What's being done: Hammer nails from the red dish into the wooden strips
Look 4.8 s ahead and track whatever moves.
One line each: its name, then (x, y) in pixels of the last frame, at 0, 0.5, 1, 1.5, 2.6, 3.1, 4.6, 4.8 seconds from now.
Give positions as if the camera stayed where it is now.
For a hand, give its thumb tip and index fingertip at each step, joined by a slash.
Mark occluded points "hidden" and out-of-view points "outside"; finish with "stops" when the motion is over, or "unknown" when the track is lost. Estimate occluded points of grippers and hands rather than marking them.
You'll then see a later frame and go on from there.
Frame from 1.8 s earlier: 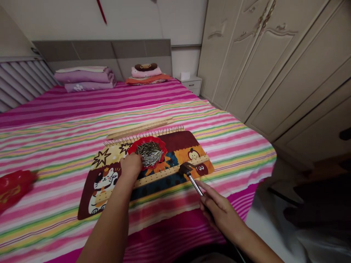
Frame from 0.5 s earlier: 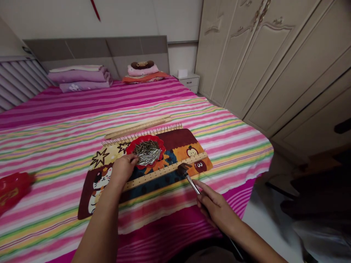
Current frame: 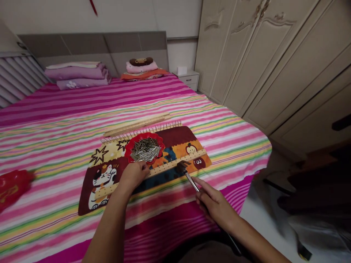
claw hammer with steel shaft: (195, 186) (195, 189) (192, 188) (168, 175) (189, 181) (188, 184) (170, 179) (163, 179)
steel nail: (147, 165) (148, 165) (153, 168) (154, 168) hidden hidden hidden hidden
steel nail: hidden hidden hidden hidden (139, 154) (138, 159) (148, 170) (148, 171)
left hand: (145, 170)/(145, 173) (146, 169)/(146, 172) (153, 169)/(153, 169) (153, 169)/(154, 171) (139, 156)/(141, 157) (138, 160)/(136, 157) (149, 171)/(149, 172) (149, 171)/(149, 173)
right hand: (197, 192)/(190, 177) (195, 194)/(189, 179) (192, 193)/(185, 178) (172, 181)/(161, 168) (191, 186)/(185, 174) (190, 189)/(182, 176) (173, 184)/(163, 170) (167, 183)/(155, 171)

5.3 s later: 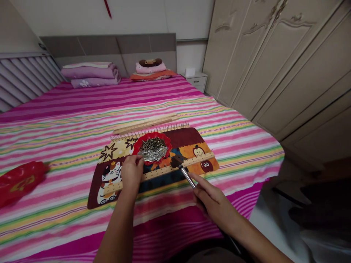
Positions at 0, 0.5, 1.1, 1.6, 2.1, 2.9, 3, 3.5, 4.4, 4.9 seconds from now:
claw hammer with steel shaft: (192, 184) (194, 185) (193, 189) (193, 190) (177, 186) (190, 183) (192, 183) (195, 184) (193, 190) (191, 192)
steel nail: hidden hidden (145, 166) (149, 168) (151, 171) hidden hidden hidden hidden hidden
left hand: (143, 159)/(143, 159) (143, 156)/(142, 158) (146, 167)/(143, 165) (150, 169)/(149, 169) (150, 172)/(151, 172) (146, 168)/(147, 166) (142, 162)/(144, 160) (146, 157)/(146, 158) (145, 171)/(142, 171) (145, 173)/(144, 173)
right hand: (193, 188)/(185, 175) (196, 191)/(188, 177) (194, 194)/(186, 179) (193, 196)/(185, 181) (182, 191)/(171, 178) (192, 187)/(183, 172) (194, 187)/(185, 173) (196, 189)/(189, 175) (194, 195)/(186, 180) (192, 196)/(184, 182)

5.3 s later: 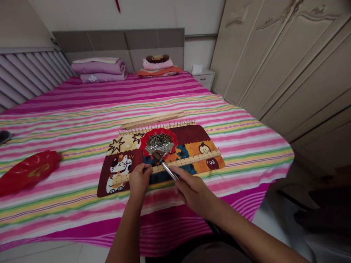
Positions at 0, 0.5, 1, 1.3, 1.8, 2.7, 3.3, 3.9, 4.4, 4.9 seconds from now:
claw hammer with steel shaft: (174, 177) (180, 175) (201, 177) (201, 178) (198, 181) (196, 185) (197, 185) (194, 187) (176, 182) (159, 179)
steel nail: hidden hidden hidden hidden (152, 147) (143, 163) (139, 163) (143, 167) (145, 169) (147, 169)
left hand: (151, 167)/(151, 168) (151, 168)/(150, 167) (150, 151)/(152, 151) (152, 153)/(152, 154) (152, 149)/(151, 148) (141, 166)/(144, 164) (141, 164)/(138, 164) (145, 166)/(142, 166) (145, 169)/(145, 169) (145, 170)/(146, 171)
right hand: (178, 182)/(166, 167) (184, 181)/(175, 166) (203, 182)/(195, 169) (203, 183)/(196, 171) (200, 185)/(193, 173) (196, 189)/(190, 175) (197, 188)/(190, 175) (195, 191)/(188, 178) (180, 188)/(170, 175) (162, 182)/(150, 170)

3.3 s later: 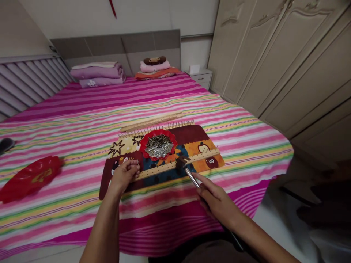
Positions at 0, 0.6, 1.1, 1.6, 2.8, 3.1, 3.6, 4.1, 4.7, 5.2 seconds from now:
claw hammer with steel shaft: (196, 184) (194, 187) (176, 182) (159, 180) (199, 183) (198, 186) (196, 189) (192, 192) (190, 193) (176, 190)
steel nail: (139, 165) (144, 169) (145, 170) (147, 171) hidden hidden hidden hidden hidden hidden
steel nail: hidden hidden hidden hidden hidden hidden (136, 160) (136, 171) (139, 171) (142, 171)
left hand: (141, 166)/(138, 166) (145, 168)/(142, 168) (145, 171)/(145, 171) (145, 171)/(146, 173) (151, 151)/(149, 152) (151, 152)/(149, 153) (136, 160)/(134, 158) (135, 177)/(135, 171) (140, 170)/(139, 169) (142, 170)/(143, 171)
right hand: (196, 188)/(189, 175) (194, 191)/(188, 178) (179, 188)/(170, 175) (162, 183)/(150, 171) (200, 188)/(193, 176) (199, 191)/(192, 177) (196, 195)/(189, 179) (192, 198)/(186, 181) (190, 199)/(182, 184) (178, 195)/(168, 182)

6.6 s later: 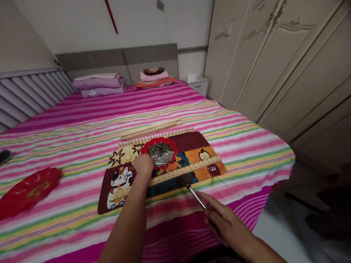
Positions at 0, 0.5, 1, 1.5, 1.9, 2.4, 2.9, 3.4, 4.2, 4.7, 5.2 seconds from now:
claw hammer with steel shaft: (201, 202) (200, 205) (198, 205) (193, 209) (193, 212) (190, 212) (151, 190) (148, 192) (195, 209) (199, 209) (190, 215)
steel nail: hidden hidden (140, 164) (130, 181) (133, 183) (137, 182) (137, 184) (137, 184) hidden hidden hidden
left hand: (151, 159)/(149, 159) (152, 160)/(151, 160) (143, 167)/(140, 167) (129, 186)/(130, 180) (136, 182)/(134, 180) (137, 182)/(137, 181) (137, 184)/(138, 185) (136, 184)/(137, 186) (151, 161)/(152, 163) (149, 160)/(149, 161) unknown
right hand: (202, 208)/(193, 191) (200, 209)/(192, 192) (199, 212)/(191, 194) (194, 216)/(186, 197) (194, 218)/(185, 200) (190, 219)/(181, 200) (154, 194)/(142, 183) (150, 196)/(139, 184) (198, 216)/(188, 201) (201, 216)/(191, 198) (192, 223)/(182, 204)

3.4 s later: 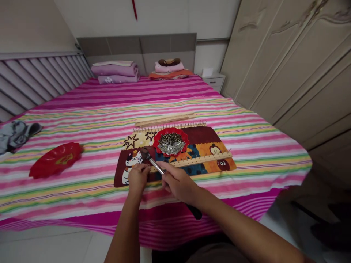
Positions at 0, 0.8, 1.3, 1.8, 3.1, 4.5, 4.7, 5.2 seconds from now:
claw hammer with steel shaft: (162, 172) (205, 193) (208, 194) (199, 198) (157, 174) (207, 196) (204, 198) (205, 201)
steel nail: hidden hidden (163, 145) hidden (144, 169) hidden hidden hidden
steel nail: hidden hidden hidden hidden hidden (161, 149) (153, 154) (155, 168)
left hand: (149, 166)/(149, 168) (164, 147)/(164, 149) (163, 145)/(162, 147) unknown
right hand: (164, 176)/(154, 165) (208, 199)/(197, 186) (210, 200)/(200, 184) (201, 205)/(192, 188) (158, 175)/(146, 170) (209, 201)/(200, 187) (206, 202)/(197, 188) (206, 207)/(197, 191)

